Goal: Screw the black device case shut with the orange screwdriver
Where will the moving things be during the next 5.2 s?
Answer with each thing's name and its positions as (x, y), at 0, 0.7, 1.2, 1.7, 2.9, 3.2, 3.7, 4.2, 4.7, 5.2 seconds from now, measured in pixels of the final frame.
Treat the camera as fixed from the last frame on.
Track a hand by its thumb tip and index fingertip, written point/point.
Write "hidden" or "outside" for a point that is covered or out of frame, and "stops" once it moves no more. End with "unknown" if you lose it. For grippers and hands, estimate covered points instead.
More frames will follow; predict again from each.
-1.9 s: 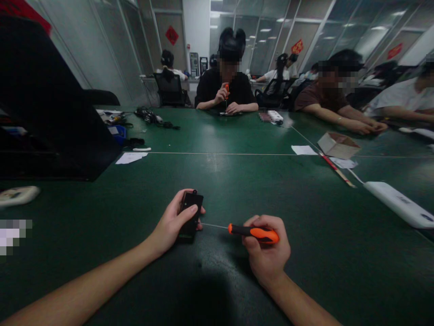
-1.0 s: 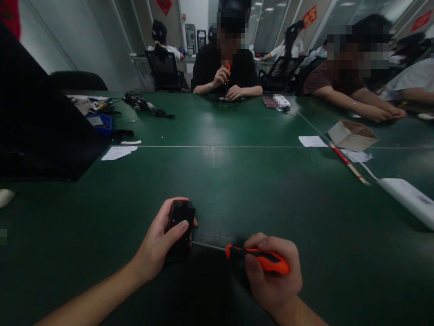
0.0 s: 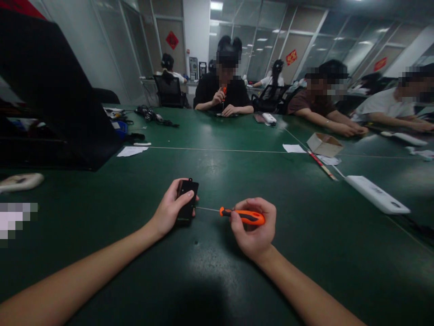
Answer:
orange and black screwdriver: (233, 214) (251, 191) (244, 195) (242, 196) (239, 199) (234, 196) (234, 192) (231, 194) (233, 194) (236, 195)
black device case body: (186, 202) (207, 200) (209, 203) stops
flat black case cover: (187, 202) (209, 200) (210, 203) stops
left hand: (194, 191)/(192, 183) (215, 189)/(212, 183) (215, 192)/(212, 184) (214, 190)/(211, 183) (213, 188)/(212, 182) (213, 188)/(212, 182) (213, 188)/(212, 184) (215, 189)/(213, 185) stops
right hand: (233, 213)/(247, 201) (249, 185)/(254, 180) (239, 192)/(242, 191) (236, 194)/(239, 201) (234, 199)/(238, 203) (230, 195)/(228, 193) (238, 195)/(221, 177) (241, 197)/(214, 176) (242, 202)/(218, 170) (239, 197)/(223, 176)

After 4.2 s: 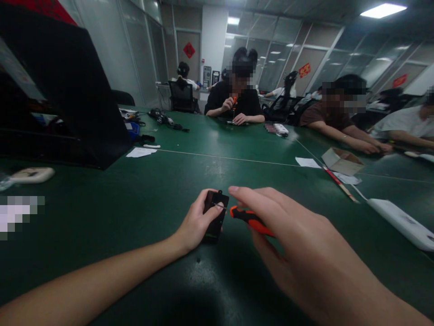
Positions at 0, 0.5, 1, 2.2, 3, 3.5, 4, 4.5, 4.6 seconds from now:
orange and black screwdriver: (245, 216) (248, 217) (251, 217) (247, 219) (282, 221) (274, 229) (266, 237) (252, 249) (248, 246)
black device case body: (215, 216) (215, 216) (216, 218) (216, 218) (210, 216) (214, 222) (210, 230) stops
flat black case cover: (216, 216) (217, 216) (217, 218) (218, 218) (210, 216) (215, 222) (210, 230) stops
left hand: (223, 203)/(220, 197) (223, 203)/(221, 198) (224, 205)/(222, 197) (225, 206)/(222, 197) (221, 204)/(227, 201) (226, 214)/(230, 204) (223, 232)/(233, 212) (218, 252)/(227, 222) (217, 253)/(226, 223)
right hand: (257, 220)/(228, 193) (258, 227)/(233, 187) (254, 220)/(237, 193) (254, 228)/(244, 218) (284, 221)/(271, 220) unknown

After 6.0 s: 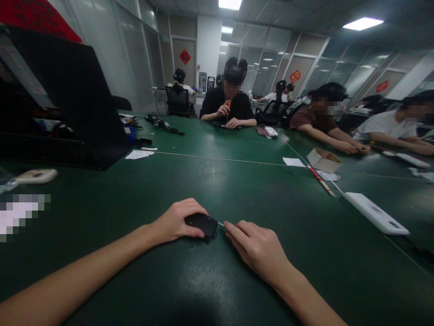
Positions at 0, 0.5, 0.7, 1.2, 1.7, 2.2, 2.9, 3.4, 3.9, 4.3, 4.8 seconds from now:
orange and black screwdriver: (225, 227) (219, 225) (216, 224) (210, 220) (229, 221) (211, 208) stops
black device case body: (201, 226) (202, 232) (202, 232) (204, 234) (204, 235) (204, 235) (220, 226) (220, 233) (215, 234) (215, 233) (215, 227)
flat black case cover: (201, 225) (202, 229) (202, 230) (204, 231) (199, 206) (188, 187) (201, 209) (206, 230) (208, 232) (210, 231) (215, 228)
left hand: (204, 239)/(208, 218) (201, 240)/(207, 217) (201, 240)/(206, 220) (202, 245)/(207, 221) (195, 208)/(201, 203) (185, 183)/(198, 188) (200, 220)/(210, 207) (210, 245)/(218, 216) (209, 251)/(223, 217) (211, 246)/(220, 213) (201, 214)/(213, 205)
right hand: (230, 235)/(224, 225) (229, 237)/(219, 225) (228, 234)/(216, 224) (226, 233)/(213, 223) (236, 226)/(226, 219) (207, 262)/(215, 221) (221, 237)/(230, 214) (217, 242)/(224, 218) (214, 245)/(222, 218) (221, 229)/(218, 216) (226, 228)/(225, 215)

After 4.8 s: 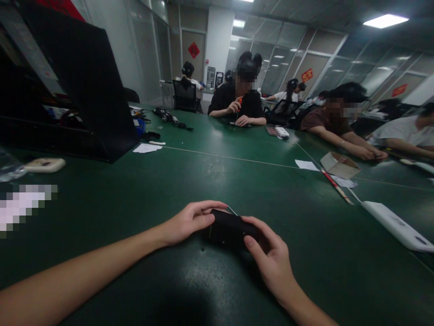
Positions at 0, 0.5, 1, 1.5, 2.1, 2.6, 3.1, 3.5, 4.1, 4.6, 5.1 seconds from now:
orange and black screwdriver: (234, 213) (234, 213) (234, 213) (234, 213) (234, 213) (234, 213) (234, 213) (234, 213) (234, 213) (248, 219) (263, 225)
black device case body: (232, 232) (231, 235) (229, 228) (222, 227) (223, 227) (220, 228) (219, 231) (220, 230) (231, 221) (221, 212) (214, 204)
flat black case cover: (231, 233) (230, 236) (229, 228) (223, 227) (224, 227) (223, 228) (221, 232) (222, 231) (236, 224) (225, 214) (216, 203)
left hand: (217, 218)/(227, 208) (214, 208)/(225, 215) (222, 235)/(227, 201) (218, 223)/(224, 200) (221, 221)/(225, 208) (223, 228)/(225, 207) (226, 231)/(226, 212) (227, 238)/(229, 213) (245, 251)/(239, 220) (236, 236)/(232, 212) (227, 214)/(222, 208)
right hand: (243, 234)/(241, 219) (241, 232)/(235, 220) (246, 227)/(237, 215) (232, 238)/(224, 218) (228, 242)/(223, 220) (224, 246)/(223, 230) (221, 249)/(217, 230) (222, 249)/(216, 228) (233, 237)/(224, 224) (237, 246)/(231, 225) (268, 230)/(269, 219)

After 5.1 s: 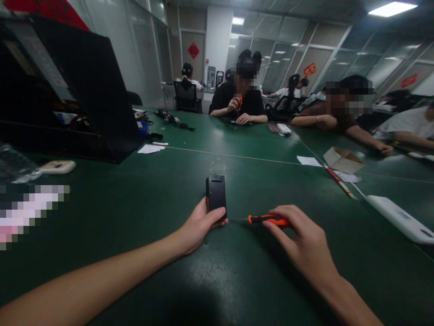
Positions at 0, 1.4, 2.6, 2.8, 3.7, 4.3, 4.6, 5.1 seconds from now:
orange and black screwdriver: (263, 219) (268, 235) (268, 232) (268, 234) (269, 237) (270, 241) (278, 246) (271, 243)
flat black case cover: (217, 199) (219, 200) (220, 201) (220, 201) (221, 200) (221, 204) (225, 204) (230, 206)
left hand: (228, 208)/(224, 204) (229, 213)/(223, 205) (226, 213)/(217, 201) (226, 214)/(218, 200) (226, 215)/(218, 197) (226, 217)/(216, 199) (229, 219)/(221, 203) (230, 217)/(225, 207)
right hand: (268, 223)/(268, 213) (283, 250)/(273, 246) (274, 238)/(273, 229) (273, 240)/(272, 231) (270, 241)/(285, 221) (273, 240)/(281, 226) (281, 248)/(290, 237) (276, 249)/(280, 240)

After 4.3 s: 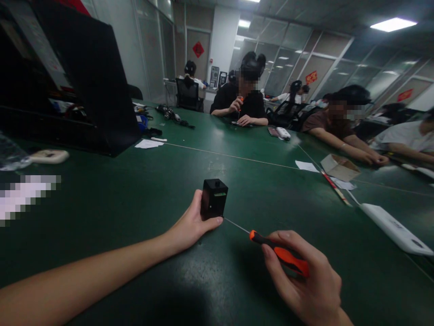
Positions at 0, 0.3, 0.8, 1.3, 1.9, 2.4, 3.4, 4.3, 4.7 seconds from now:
orange and black screwdriver: (267, 244) (275, 249) (268, 246) (272, 248) (271, 244) (269, 239) (260, 243) (264, 245) (262, 247)
flat black case cover: (218, 204) (222, 204) (227, 206) stops
left hand: (222, 218)/(214, 198) (226, 219)/(217, 203) (227, 217)/(222, 207) (228, 219)/(222, 207) (227, 218)/(222, 208) (227, 218)/(221, 207) (225, 215)/(221, 206) stops
right hand: (269, 243)/(279, 229) (278, 252)/(288, 241) (272, 252)/(278, 244) (275, 255)/(281, 248) (274, 251)/(281, 238) (272, 247)/(283, 233) (262, 253)/(263, 241) (266, 252)/(269, 238) (267, 255)/(263, 250)

